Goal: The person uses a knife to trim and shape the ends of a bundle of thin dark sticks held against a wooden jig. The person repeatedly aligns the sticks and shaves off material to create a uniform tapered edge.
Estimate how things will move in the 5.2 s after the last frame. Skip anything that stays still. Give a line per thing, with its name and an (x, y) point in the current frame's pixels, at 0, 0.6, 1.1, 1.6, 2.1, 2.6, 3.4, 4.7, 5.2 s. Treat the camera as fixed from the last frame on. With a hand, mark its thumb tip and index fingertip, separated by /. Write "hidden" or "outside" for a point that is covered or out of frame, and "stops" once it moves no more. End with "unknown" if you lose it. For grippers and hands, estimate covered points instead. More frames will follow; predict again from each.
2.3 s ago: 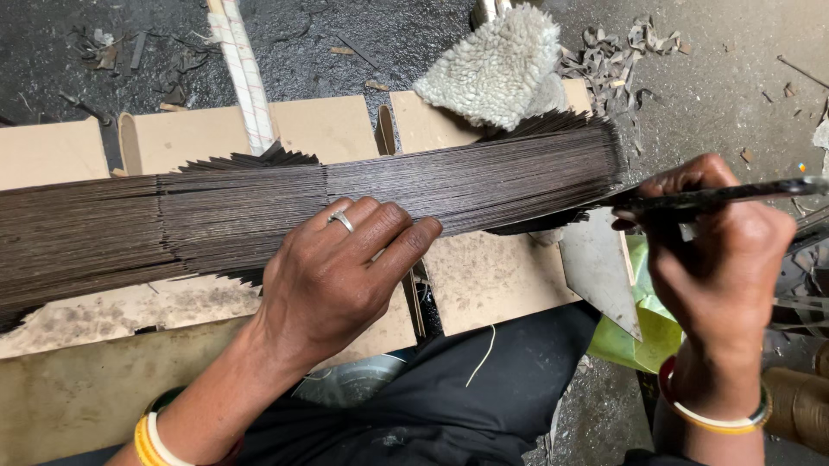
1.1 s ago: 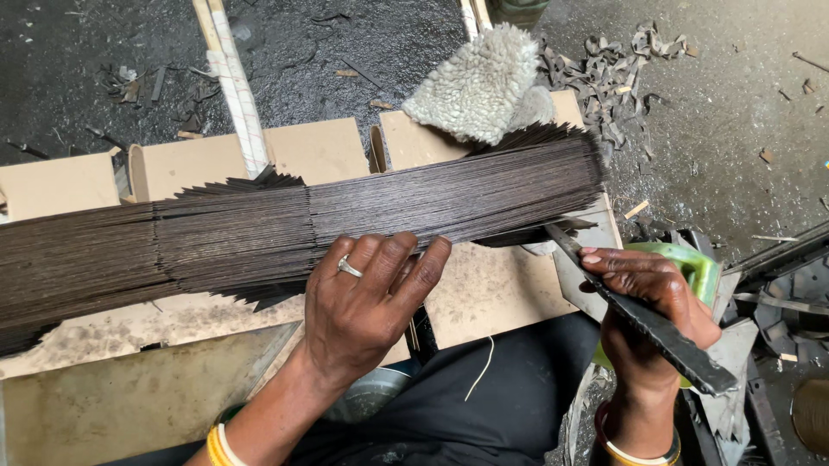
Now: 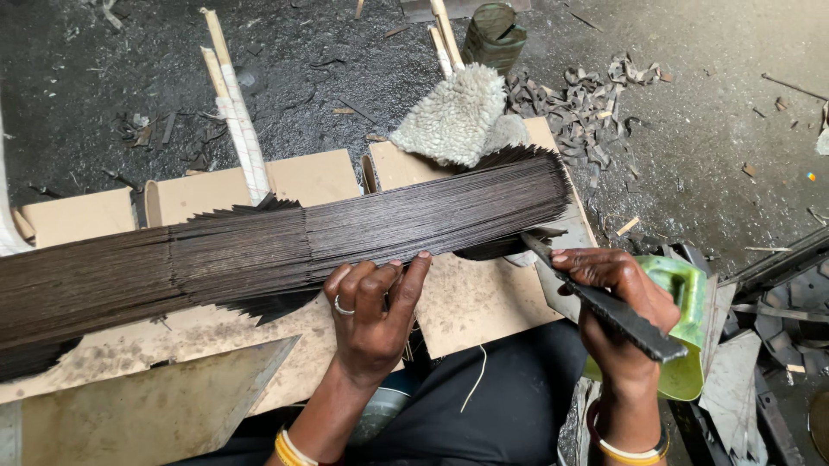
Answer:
knife with black-wrapped handle: (598, 298) hidden hidden (478, 284) stops
brown-stained trapezoid metal sheet: (143, 408) (143, 408) (143, 408) (143, 408) (143, 408) (143, 408) (143, 408) (143, 408) (167, 420)
left hand: (409, 274)/(425, 258) (435, 269)/(432, 258) (423, 281)/(417, 255) (422, 278)/(416, 258) (424, 279)/(418, 269) (423, 282)/(412, 275) (417, 277)/(409, 272) (366, 350)/(371, 318) outside/(126, 371)
right hand: (598, 258)/(591, 271) (571, 271)/(544, 252) (493, 295)/(467, 269) (529, 229)/(528, 226) (533, 233)/(532, 232) (534, 235)/(534, 231) (500, 236)/(504, 241) unknown

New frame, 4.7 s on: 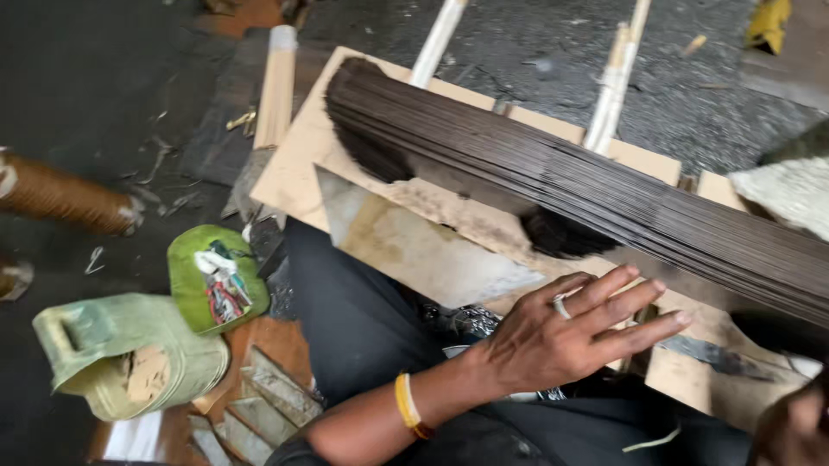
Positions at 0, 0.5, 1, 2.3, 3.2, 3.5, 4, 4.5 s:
brown-stained trapezoid metal sheet: (421, 252) (433, 265) (429, 261) (430, 262) (433, 259) (435, 261) (436, 261) (558, 323)
left hand: (614, 329)/(657, 307) (410, 305)/(435, 217) (411, 306)/(437, 217) (418, 302)/(436, 222) (417, 300)/(435, 223) (413, 305)/(434, 223) (415, 298)/(435, 220) (563, 356)/(611, 346)

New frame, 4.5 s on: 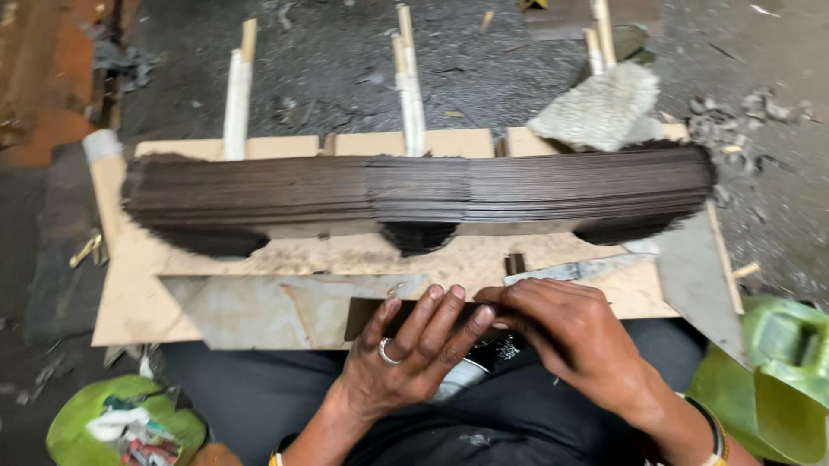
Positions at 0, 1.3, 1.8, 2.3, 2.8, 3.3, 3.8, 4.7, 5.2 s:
brown-stained trapezoid metal sheet: (434, 317) (642, 212) (565, 214) (568, 216) (569, 222) hidden hidden hidden hidden
left hand: (462, 338)/(484, 314) (506, 270)/(516, 234) (449, 245)/(452, 219) (469, 235)/(480, 216) (474, 246)/(480, 228) (492, 247)/(492, 228) (335, 368)/(321, 269) (335, 363)/(324, 269) (334, 361)/(322, 268)
right hand: (511, 327)/(499, 299) (775, 207)/(728, 175) (639, 226)/(592, 201) (610, 230)/(586, 207) (607, 243)/(585, 219) (606, 237)/(588, 224) (503, 304)/(494, 276) (415, 294)/(406, 271) (420, 294)/(414, 275)

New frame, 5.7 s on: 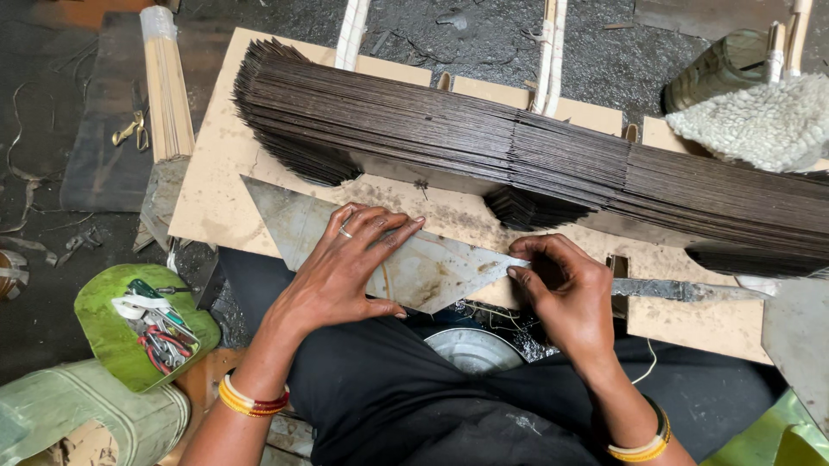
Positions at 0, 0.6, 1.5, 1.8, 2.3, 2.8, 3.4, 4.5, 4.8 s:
knife with black-wrapped handle: (683, 290) (683, 290) (683, 290) (683, 290) (683, 290) (683, 290) (641, 284) (686, 292) (686, 292)
rust-streaked trapezoid metal sheet: (378, 255) (381, 255) (376, 261) (378, 263) (373, 257) (381, 244) (74, 166) (555, 313) (565, 334)
oily trapezoid metal sheet: hidden hidden hidden hidden hidden hidden (102, 184) (534, 304) (545, 323)
left hand: (401, 322)/(420, 220) (401, 321)/(419, 223) (405, 326)/(422, 224) (407, 327)/(421, 220) (400, 317)/(417, 220) (385, 307)/(366, 189) outside/(90, 100) (560, 419)/(530, 237) (589, 465)/(562, 250)
right hand: (516, 270)/(516, 247) (520, 277)/(530, 246) (525, 276)/(526, 258) (530, 269)/(538, 244) (533, 274)/(538, 236) (600, 295)/(598, 267) (628, 295)/(637, 274) (588, 405)/(508, 254) (567, 400)/(487, 285)

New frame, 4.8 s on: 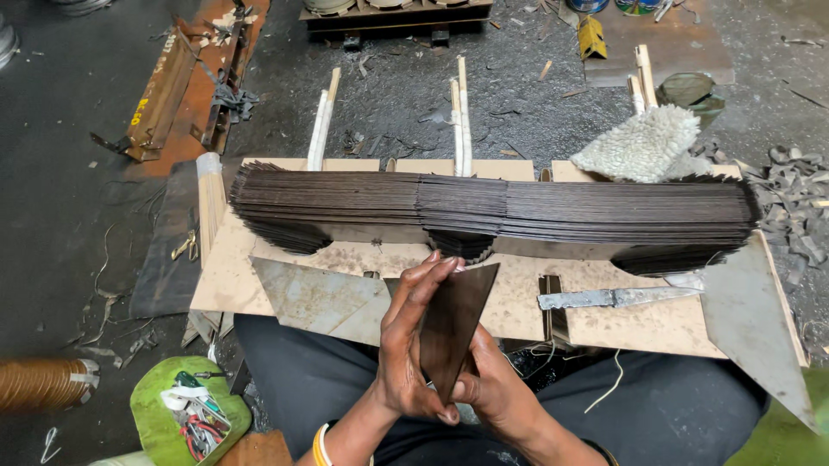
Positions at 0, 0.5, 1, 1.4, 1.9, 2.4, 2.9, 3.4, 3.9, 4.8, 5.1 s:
knife with black-wrapped handle: (615, 298) (615, 298) (615, 298) (615, 298) (615, 298) (615, 298) (615, 298) (613, 312) (605, 257) (567, 244) (543, 265)
rust-streaked trapezoid metal sheet: (451, 326) (473, 322) (467, 318) (449, 302) (476, 329) (406, 309) (363, 316) (354, 310) (286, 309) (280, 294) (302, 247)
oily trapezoid metal sheet: (457, 329) (479, 325) (496, 316) (473, 309) (522, 336) (497, 343) (450, 336) (443, 330) stops
left hand: (461, 422)/(446, 264) (464, 408)/(472, 269) (458, 391)/(476, 270) (447, 371)/(471, 266) (492, 408)/(477, 273) (454, 373)/(393, 265) (397, 318)/(413, 296) (378, 325)/(403, 300) (291, 329)/(311, 298) (285, 316)/(303, 276) (319, 259)/(340, 230)
right hand: (467, 385)/(433, 314) (485, 381)/(460, 326) (475, 377)/(454, 319) (453, 368)/(456, 283) (496, 353)/(488, 318) (490, 360)/(486, 343) (508, 378)/(512, 395) (632, 327)/(608, 290) (572, 263)/(586, 256) (529, 250)/(537, 239) (533, 269)/(534, 245)

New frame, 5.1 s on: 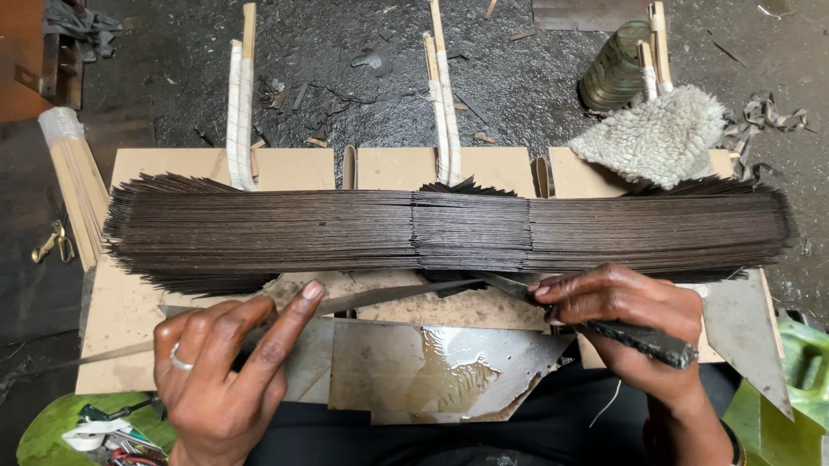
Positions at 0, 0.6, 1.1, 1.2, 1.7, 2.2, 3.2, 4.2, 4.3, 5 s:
knife with black-wrapped handle: (589, 321) (573, 328) (559, 353) (560, 353) (658, 346) (606, 371) (609, 307) (556, 363) (560, 364) hidden
rust-streaked trapezoid metal sheet: (253, 321) (288, 292) (308, 281) (306, 282) (310, 283) (334, 274) (337, 280) (329, 290) (343, 275) (310, 267)
left hand: (280, 325)/(309, 292) (320, 306)/(366, 255) (376, 281)/(418, 253) (378, 281)/(418, 251) (370, 278)/(414, 243) (366, 276)/(410, 248) (356, 287)/(403, 259) (334, 301)/(399, 271) (356, 286)/(411, 257) (387, 262)/(430, 242)
right hand: (577, 326)/(580, 298) (559, 346)/(545, 325) (532, 359)/(527, 341) (533, 360)/(529, 343) (622, 329)/(630, 330) (588, 366)/(596, 358) (575, 300)/(573, 293) (535, 340)/(544, 341) (533, 335)/(545, 337) (532, 364)/(513, 334)

